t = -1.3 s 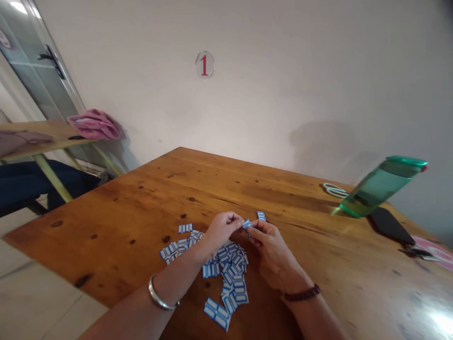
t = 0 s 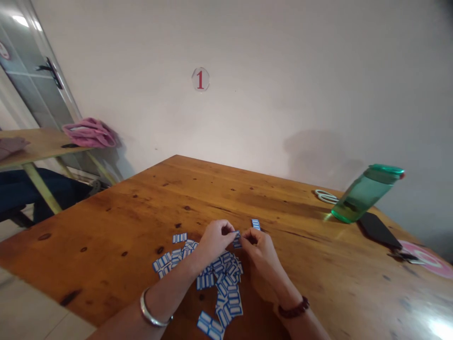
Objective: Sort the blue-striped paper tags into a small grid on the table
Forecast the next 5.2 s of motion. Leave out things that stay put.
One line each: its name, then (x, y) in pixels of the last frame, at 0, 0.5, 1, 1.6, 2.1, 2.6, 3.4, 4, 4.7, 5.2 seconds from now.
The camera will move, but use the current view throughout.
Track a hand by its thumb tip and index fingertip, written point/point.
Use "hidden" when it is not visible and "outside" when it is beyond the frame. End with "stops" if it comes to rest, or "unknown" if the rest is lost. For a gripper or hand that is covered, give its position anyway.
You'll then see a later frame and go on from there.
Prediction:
blue-striped paper tag: (237, 240) (276, 218) (268, 225) (265, 223) (264, 223) (264, 223) (262, 224) (261, 224) (262, 224) (265, 225)
left hand: (233, 234)/(235, 236) (227, 226)/(231, 228) (231, 229)/(234, 218) (259, 249)/(246, 217) (266, 251)/(249, 217) (269, 249)/(251, 217) (270, 253)/(252, 219) (268, 254)/(252, 221) (266, 251)/(251, 218) (245, 223)/(234, 200)
right hand: (240, 238)/(242, 245) (277, 221)/(286, 229) (272, 225)/(272, 230) (271, 224)/(268, 227) (268, 223)/(267, 228) stops

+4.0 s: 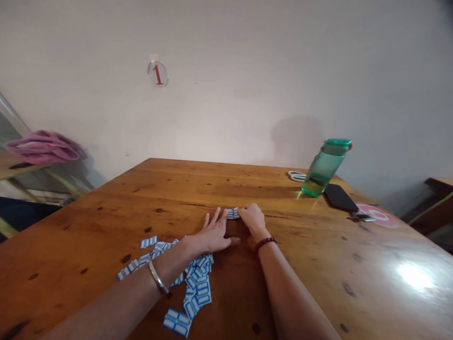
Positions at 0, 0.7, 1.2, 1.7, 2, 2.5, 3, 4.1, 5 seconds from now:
left hand: (240, 240)/(227, 212) (238, 238)/(226, 209) (212, 215)/(203, 195) (185, 215)/(184, 200) (182, 215)/(182, 200) (183, 215)/(184, 202) (183, 216)/(186, 203) (155, 209)/(165, 198) (202, 310)/(200, 254)

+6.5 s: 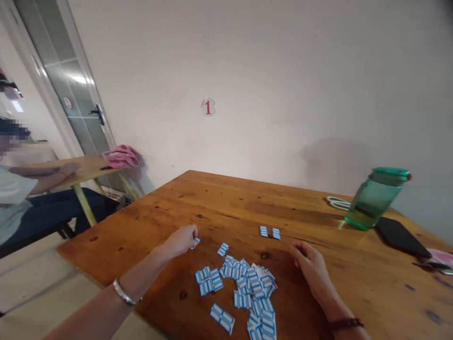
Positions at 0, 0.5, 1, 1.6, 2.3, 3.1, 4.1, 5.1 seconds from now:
blue-striped paper tag: (195, 243) (196, 243) (215, 220) (224, 220) (236, 229) (246, 235) (226, 218) (220, 214)
blue-striped paper tag: (223, 249) (223, 249) (222, 250) (238, 242) (248, 238) (247, 236) hidden hidden
left hand: (192, 244)/(195, 240) (197, 245)/(198, 238) (218, 216)/(216, 215) (226, 220)/(225, 220) (241, 229)/(240, 230) (248, 237)/(249, 237) (229, 218)/(229, 219) (222, 214)/(222, 214)
right hand: (289, 245)/(290, 251) (287, 246)/(286, 249) (229, 246)/(221, 247) (241, 245)/(238, 245) (245, 235)/(245, 240) (248, 232)/(252, 238) (238, 246)/(231, 247) (235, 267)/(215, 260)

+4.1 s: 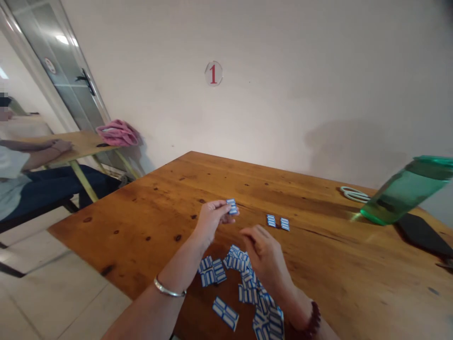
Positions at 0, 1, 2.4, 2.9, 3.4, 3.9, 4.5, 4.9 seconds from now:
blue-striped paper tag: (231, 206) (225, 201) (226, 203) (246, 219) (256, 227) (257, 229) (237, 212) (232, 208)
blue-striped paper tag: hidden (213, 253) (241, 231) (259, 226) (258, 228) (257, 230) hidden hidden
left hand: (235, 207)/(234, 207) (227, 201)/(227, 201) (228, 202)/(227, 203) (247, 219)/(249, 221) (258, 228)/(258, 231) (263, 230)/(261, 233) (240, 210)/(238, 211) (234, 207)/(232, 207)
right hand: (245, 237)/(237, 238) (239, 258)/(217, 248) (245, 232)/(243, 234) (261, 225)/(262, 232) (260, 226)/(263, 233) (259, 227)/(261, 234) (257, 231)/(255, 235) (252, 248)/(246, 253)

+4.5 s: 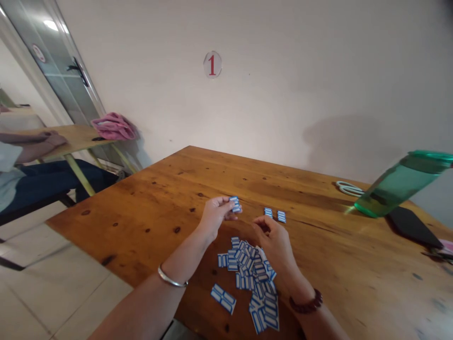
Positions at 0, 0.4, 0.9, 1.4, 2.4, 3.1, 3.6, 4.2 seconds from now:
blue-striped paper tag: (235, 204) (230, 200) (231, 201) (232, 202) (249, 223) (253, 226) (253, 221) (254, 221)
blue-striped paper tag: hidden hidden hidden (236, 261) (255, 226) (254, 227) (255, 221) (258, 218)
left hand: (238, 202)/(236, 204) (232, 199)/(230, 200) (233, 199)/(230, 200) (234, 200)/(231, 202) (250, 222)/(250, 223) (258, 225)/(255, 227) (253, 220)/(250, 222) (256, 217)/(252, 220)
right hand: (254, 223)/(252, 227) (249, 239)/(243, 244) (237, 262)/(232, 250) (240, 263)/(235, 258) (256, 220)/(259, 222) (257, 220)/(259, 225) (252, 220)/(256, 227) (258, 219)/(258, 221)

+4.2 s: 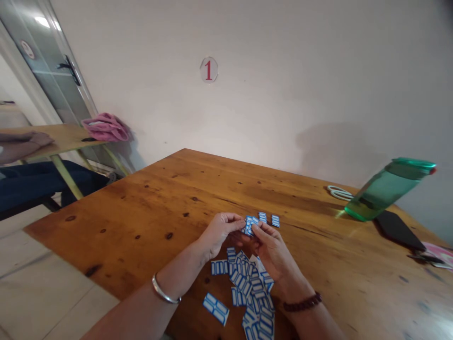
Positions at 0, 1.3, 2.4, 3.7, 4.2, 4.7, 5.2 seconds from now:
blue-striped paper tag: (248, 227) (249, 226) (248, 226) (227, 207) (234, 214) (239, 220) (247, 228)
blue-striped paper tag: hidden hidden hidden (240, 266) (254, 226) (257, 222) (252, 227)
left hand: (250, 223)/(246, 225) (252, 225)/(250, 229) (254, 228)/(252, 229) (228, 207)/(227, 208) (238, 213)/(235, 214) (244, 218)/(237, 217) (250, 228)/(243, 228)
right hand: (252, 225)/(252, 227) (253, 223)/(253, 228) (248, 225)/(249, 229) (248, 274)/(240, 266) (250, 231)/(252, 241) (253, 225)/(254, 237) (249, 229)/(251, 244)

